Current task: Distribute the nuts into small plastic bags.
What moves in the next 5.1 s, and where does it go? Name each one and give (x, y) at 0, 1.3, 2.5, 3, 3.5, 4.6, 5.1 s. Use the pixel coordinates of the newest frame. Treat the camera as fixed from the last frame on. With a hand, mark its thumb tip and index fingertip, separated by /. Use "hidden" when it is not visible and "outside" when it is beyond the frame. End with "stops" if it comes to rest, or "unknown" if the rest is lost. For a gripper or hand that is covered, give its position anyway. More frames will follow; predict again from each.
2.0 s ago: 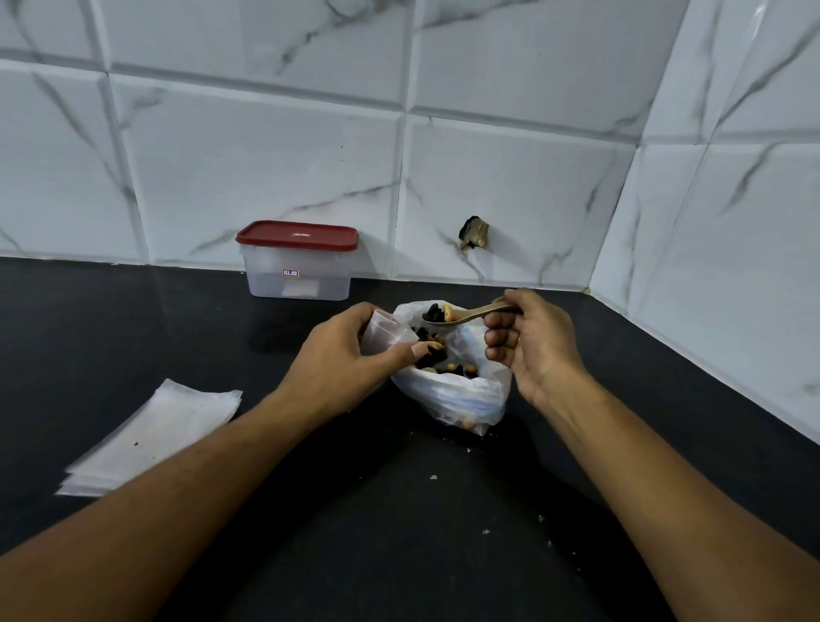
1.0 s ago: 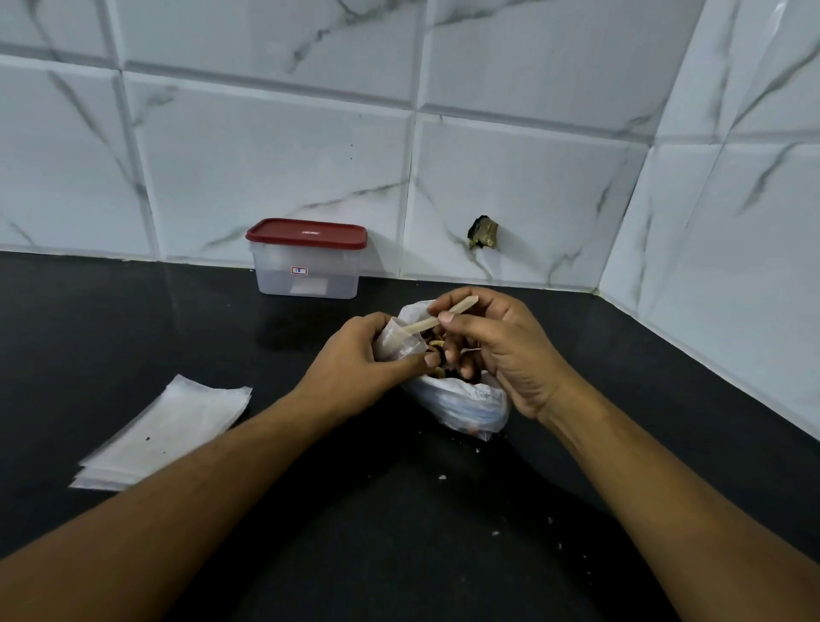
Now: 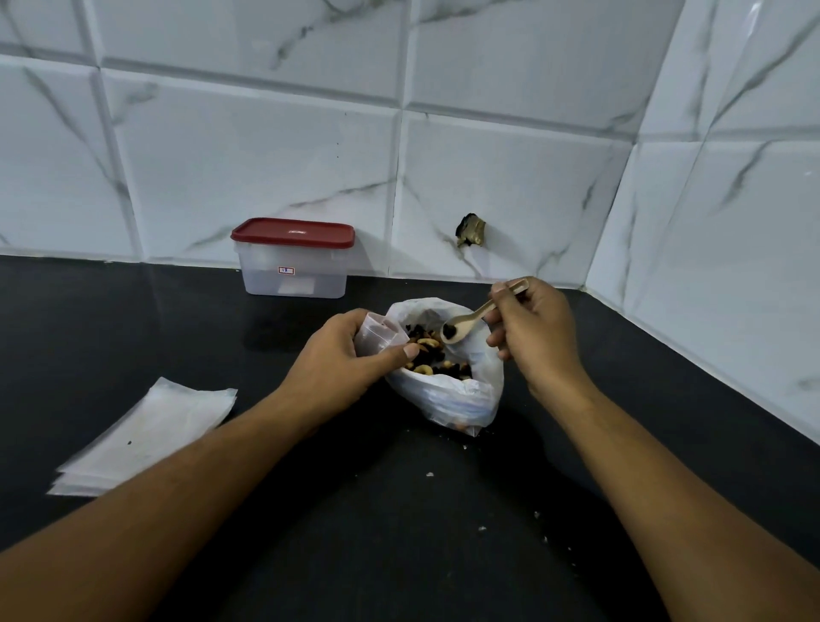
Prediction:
small wooden spoon: (480, 313) (462, 311) (445, 299) (467, 329) (453, 339) (460, 312) (406, 318)
right hand: (500, 286)/(492, 303) (497, 298)/(485, 306) (474, 288)/(472, 293) (492, 300)/(482, 313) (477, 316)/(464, 323) (500, 300)/(486, 306) (423, 301)/(416, 310)

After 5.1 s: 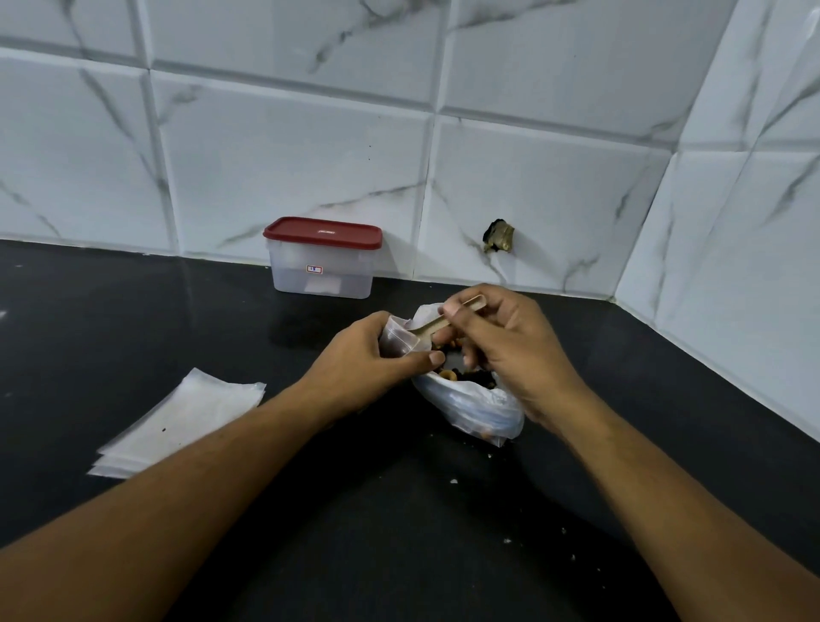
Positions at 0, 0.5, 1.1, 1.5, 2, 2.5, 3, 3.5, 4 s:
small wooden spoon: (439, 322) (439, 308) (495, 337) (492, 347) (496, 339) stops
small clear zip bag: (400, 340) (395, 338) (388, 332) (380, 329) (353, 310) (390, 307) (349, 343) (341, 362) (377, 334)
left hand: (441, 355)/(418, 337) (435, 350)/(414, 334) (432, 342)/(409, 322) (422, 323)/(390, 307) (355, 233)/(363, 334) (372, 268)/(380, 286) (318, 305)/(326, 305) (319, 332)/(329, 332) (347, 365)/(351, 343)
right hand: (452, 305)/(445, 313) (472, 304)/(456, 301) (525, 314)/(520, 322) (506, 316)/(528, 311) (350, 339)/(368, 301) (419, 306)/(412, 314) (378, 310)/(372, 313) (366, 347)/(369, 341) (395, 304)/(390, 307)

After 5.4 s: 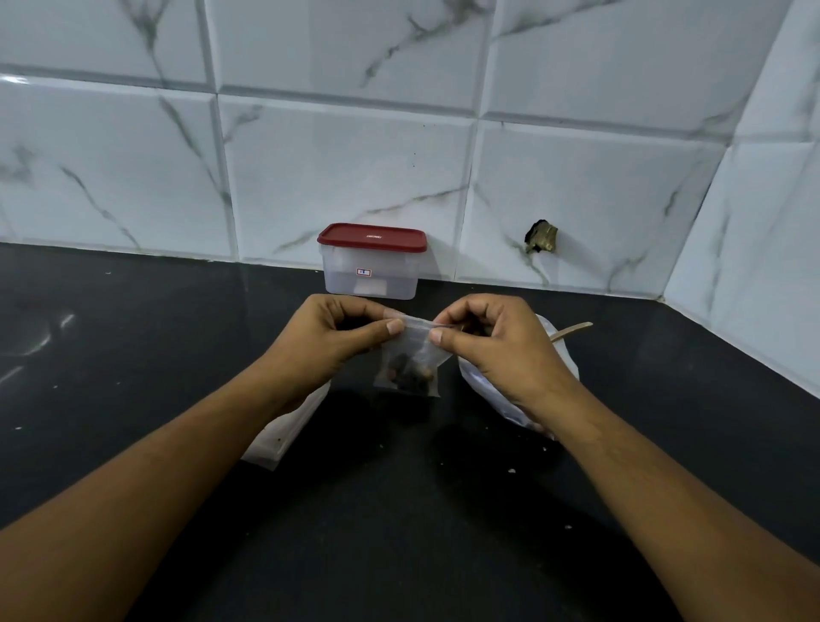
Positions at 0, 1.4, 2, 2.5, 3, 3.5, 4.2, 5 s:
small clear zip bag: (411, 357) (410, 359) (403, 339) (399, 357) (401, 360) (407, 362) (415, 351) (422, 350)
left hand: (391, 326)/(400, 322) (397, 324)/(399, 326) (384, 311)/(390, 306) (400, 327)/(403, 321) (405, 327)/(410, 327) (406, 330)/(412, 323) (400, 322)/(403, 319) (401, 321)/(402, 321)
right hand: (434, 335)/(433, 330) (424, 331)/(425, 324) (443, 318)/(442, 316) (427, 328)/(426, 319) (424, 327)/(423, 328) (429, 325)/(424, 320) (434, 321)/(433, 320) (433, 318)/(429, 319)

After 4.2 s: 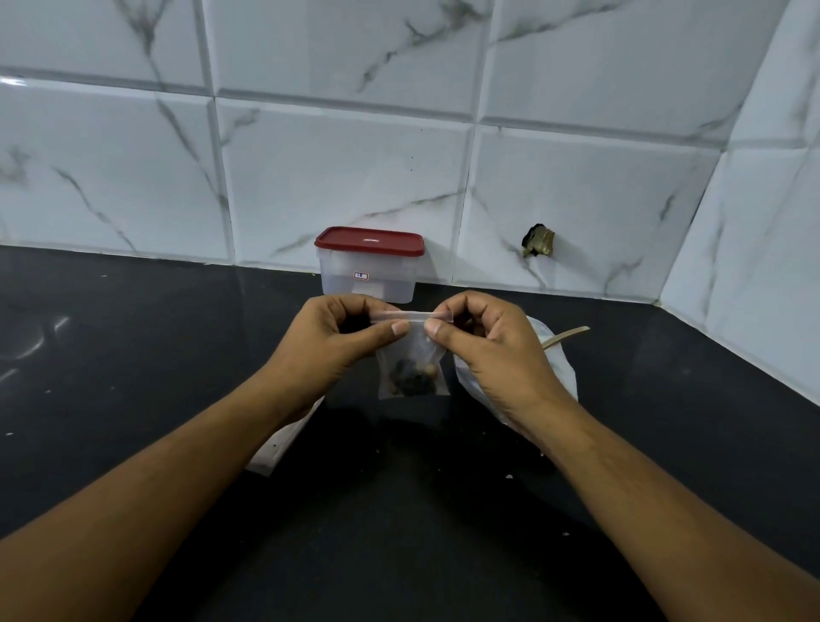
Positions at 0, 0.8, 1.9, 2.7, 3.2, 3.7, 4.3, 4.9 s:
small clear zip bag: (413, 355) (420, 353) (404, 358) (404, 344) (403, 351) (398, 339) (319, 313) (258, 333)
left hand: (397, 327)/(400, 324) (398, 326)/(400, 325) (402, 333)/(409, 320) (389, 314)/(396, 314) (393, 317)/(390, 318) (376, 307)/(368, 293) (310, 309)/(316, 276) (252, 313)/(255, 288)
right hand: (431, 326)/(430, 324) (430, 323)/(426, 323) (424, 332)/(425, 330) (430, 325)/(438, 305) (428, 321)/(431, 318) (448, 315)/(456, 308) (408, 343)/(407, 327) (385, 364)/(381, 352)

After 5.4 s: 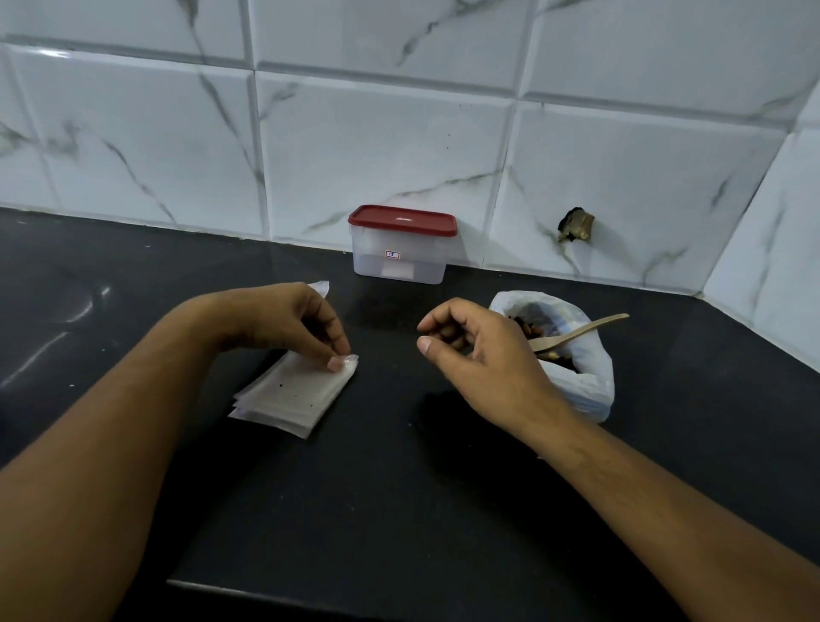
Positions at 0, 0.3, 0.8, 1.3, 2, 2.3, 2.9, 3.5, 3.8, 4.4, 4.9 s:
small clear zip bag: (296, 387) (298, 384) (332, 333) (423, 309) (434, 315) (435, 318) (438, 317) (445, 314) (441, 313) (448, 306) (447, 317)
left hand: (339, 371)/(348, 360) (335, 365)/(334, 354) (340, 298)/(333, 285) (402, 287)/(396, 267) (436, 306)/(427, 292) (439, 303)/(432, 293) (442, 304)/(439, 293) (445, 311)/(440, 305) (441, 314)/(435, 301) (434, 306)/(435, 296) (421, 309)/(427, 304)
right hand: (422, 341)/(420, 334) (422, 342)/(422, 334) (428, 334)/(427, 329) (463, 295)/(464, 291) (428, 329)/(435, 311) (443, 317)/(446, 312) (448, 318)/(445, 319) (447, 325)/(446, 319) (442, 328)/(450, 319) (467, 310)/(463, 317) (465, 319)/(431, 313)

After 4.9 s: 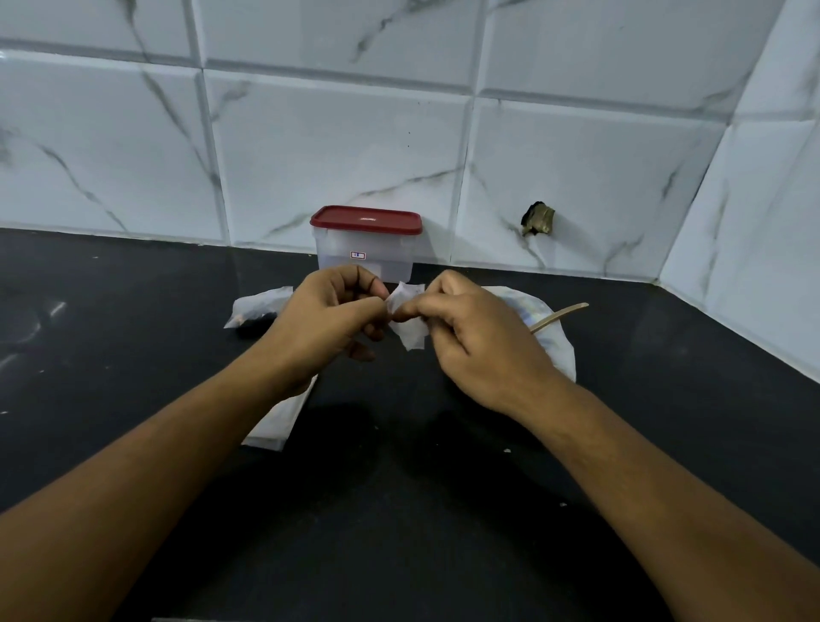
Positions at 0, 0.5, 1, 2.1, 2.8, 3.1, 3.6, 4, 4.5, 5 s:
small wooden spoon: (545, 322) (545, 322) (545, 322) (545, 322) (545, 322) (545, 322) (545, 322) (545, 322) (536, 326) (529, 307)
small clear zip bag: (409, 317) (403, 339) (397, 347) (380, 354) (382, 358) (384, 360) (394, 338) (394, 325) (418, 311) (443, 316)
left hand: (383, 309)/(389, 304) (374, 305)/(385, 304) (387, 301)/(390, 286) (417, 299)/(425, 348) (419, 304)/(428, 357) (428, 322)/(422, 362) (415, 341)/(422, 338) (421, 341)/(418, 317) (450, 303)/(441, 281) (476, 330)/(463, 304)
right hand: (428, 318)/(393, 313) (399, 354)/(403, 345) (399, 356)/(396, 338) (406, 343)/(403, 349) (391, 354)/(376, 368) (390, 318)/(360, 357) (451, 255)/(386, 331) (460, 250)/(430, 298) (553, 273)/(582, 271) (540, 280)/(536, 298)

